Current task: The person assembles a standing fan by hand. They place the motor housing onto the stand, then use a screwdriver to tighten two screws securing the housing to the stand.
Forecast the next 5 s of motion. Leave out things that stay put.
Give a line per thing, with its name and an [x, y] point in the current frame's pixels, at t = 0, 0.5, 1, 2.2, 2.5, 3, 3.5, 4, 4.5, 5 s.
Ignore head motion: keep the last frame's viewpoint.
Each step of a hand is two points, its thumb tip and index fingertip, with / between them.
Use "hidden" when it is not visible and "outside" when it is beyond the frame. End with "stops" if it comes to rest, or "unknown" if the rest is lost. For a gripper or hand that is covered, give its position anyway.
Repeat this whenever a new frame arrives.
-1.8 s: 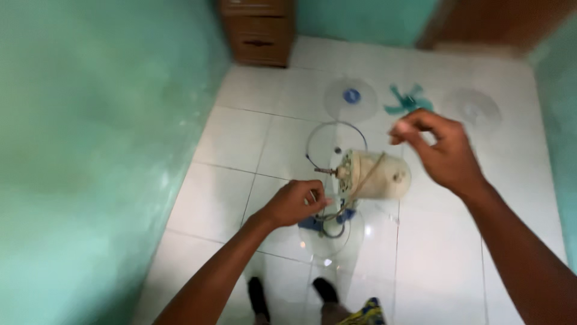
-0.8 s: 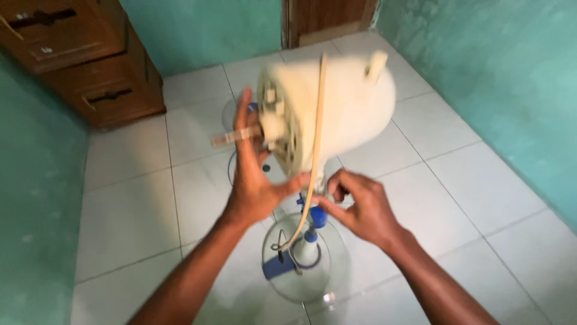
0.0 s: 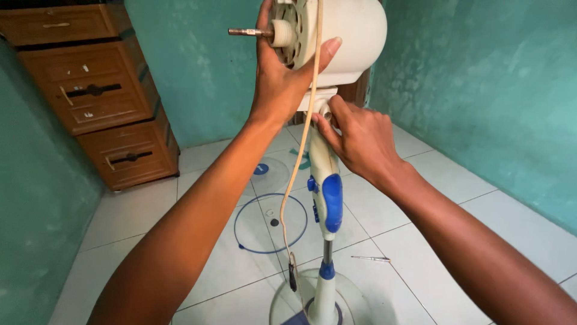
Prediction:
cream fan motor housing: [334, 38] [337, 37] [339, 46] [340, 50] stops
white tilt-lock knob: [325, 111] [319, 110] [326, 116] [332, 111] [332, 110] [339, 111] [339, 115] [338, 113] [338, 115] [337, 118]
left hand: [335, 48]/outside [337, 48]/outside [338, 54]/[290, 4] [334, 56]/[287, 6] [334, 59]/[289, 8] [334, 59]/[288, 11] [338, 59]/[292, 5] [336, 57]/[297, 6] [335, 64]/[289, 12] [338, 68]/[288, 10]
right hand: [317, 117]/[337, 118] [322, 124]/[336, 111] [329, 107]/[327, 137] [333, 123]/[348, 116] [327, 114]/[349, 133] [326, 119]/[341, 136] [335, 130]/[355, 110] [338, 108]/[344, 139] [337, 135]/[357, 111] [341, 134]/[357, 113]

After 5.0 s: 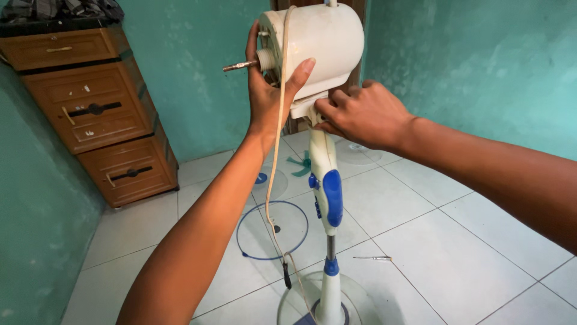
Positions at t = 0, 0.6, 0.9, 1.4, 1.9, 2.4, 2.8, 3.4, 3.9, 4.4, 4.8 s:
cream fan motor housing: [314, 49] [313, 48] [311, 48] [320, 47] [320, 41] [312, 38] [313, 39] [316, 48] [317, 50] [321, 56] [324, 56]
white tilt-lock knob: [315, 115] [319, 110] [312, 110] [313, 112] [310, 105] [308, 105] [313, 109] [309, 108] [310, 107] [314, 105] [315, 105]
left hand: [310, 68]/[259, 19] [308, 65]/[258, 17] [308, 63]/[259, 13] [315, 60]/[272, 7] [315, 54]/[270, 0] [306, 56]/[252, 7] [307, 55]/[253, 11] [310, 58]/[260, 12] [311, 54]/[265, 15] [315, 56]/[282, 27] [317, 58]/[280, 25]
right hand: [320, 129]/[332, 108] [310, 120]/[328, 116] [325, 122]/[322, 106] [319, 122]/[325, 110] [313, 121]/[322, 105] [310, 107]/[323, 122] [323, 110]/[326, 122] [309, 121]/[336, 112] [310, 101]/[329, 133] [315, 98]/[323, 133] [318, 127]/[339, 103]

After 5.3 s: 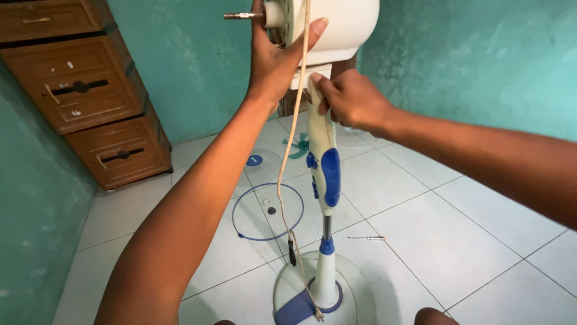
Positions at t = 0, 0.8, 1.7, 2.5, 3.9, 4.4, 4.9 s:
cream fan motor housing: [326, 24] [328, 24] [321, 35] hidden hidden hidden hidden
left hand: [322, 30]/outside [323, 26]/outside [304, 42]/[271, 3] [338, 212]/[285, 172] [325, 176]/[287, 138] [328, 177]/[291, 137] [328, 177]/[292, 137]
right hand: [312, 79]/[326, 113] [323, 74]/[323, 105] [324, 68]/[318, 103] [326, 236]/[321, 209] [311, 235]/[307, 221] [318, 230]/[310, 219] [323, 212]/[321, 218]

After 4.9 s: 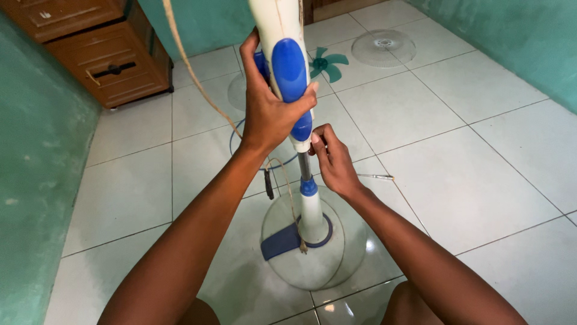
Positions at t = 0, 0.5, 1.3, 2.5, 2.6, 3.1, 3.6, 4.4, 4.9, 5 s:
left hand: [315, 89]/[264, 29] [314, 89]/[263, 28] [315, 91]/[264, 30] [315, 92]/[264, 31] [316, 92]/[264, 32] [315, 92]/[262, 31] [315, 92]/[263, 31] [315, 88]/[259, 29] [330, 106]/[260, 43] [336, 120]/[268, 58]
right hand: [314, 136]/[313, 143] [316, 130]/[319, 149] [316, 137]/[315, 147] [315, 136]/[316, 146] [315, 135]/[317, 148] [315, 136]/[317, 147] [315, 135]/[316, 147] [324, 141]/[319, 150] [302, 178]/[309, 172] [301, 173]/[310, 173]

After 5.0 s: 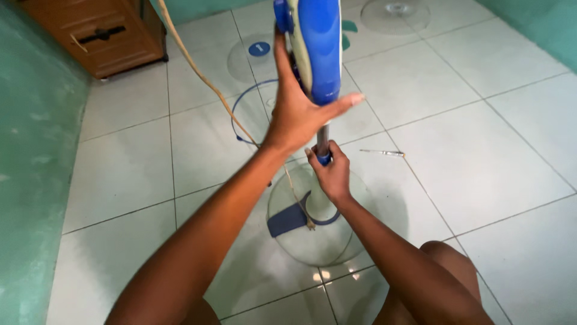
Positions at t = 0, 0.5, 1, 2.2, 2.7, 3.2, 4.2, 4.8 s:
blue height-lock collar: [323, 158] [330, 157] [329, 158] [327, 172] [329, 168] [328, 169] [327, 173] [329, 167]
left hand: [358, 97]/[284, 22] [351, 98]/[341, 119] [345, 103]/[336, 120] [346, 105]/[341, 120] stops
right hand: [309, 153]/[318, 154] [312, 147]/[320, 151] [309, 154]/[314, 157] [314, 167]/[314, 158] [313, 156]/[318, 156] [315, 157]/[321, 157] [315, 163]/[317, 154] [314, 155]/[317, 154]

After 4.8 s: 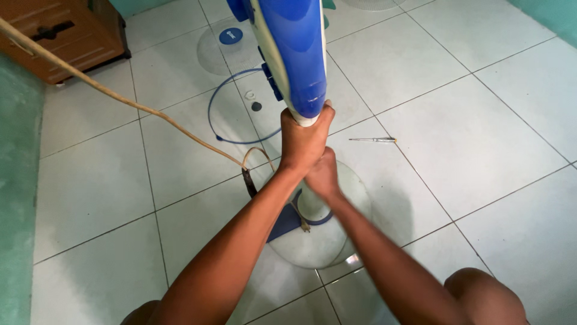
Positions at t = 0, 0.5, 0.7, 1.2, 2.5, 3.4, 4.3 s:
left hand: [330, 106]/[323, 124] [331, 106]/[326, 123] [330, 105]/[326, 121] [329, 106]/[326, 120] [329, 107]/[326, 117] [328, 108]/[325, 119] [339, 57]/outside
right hand: [297, 156]/[301, 153] [299, 156]/[305, 156] [297, 161]/[298, 154] [298, 154]/[304, 154] [297, 159]/[300, 147] [295, 163]/[298, 149] [293, 120]/[299, 128]

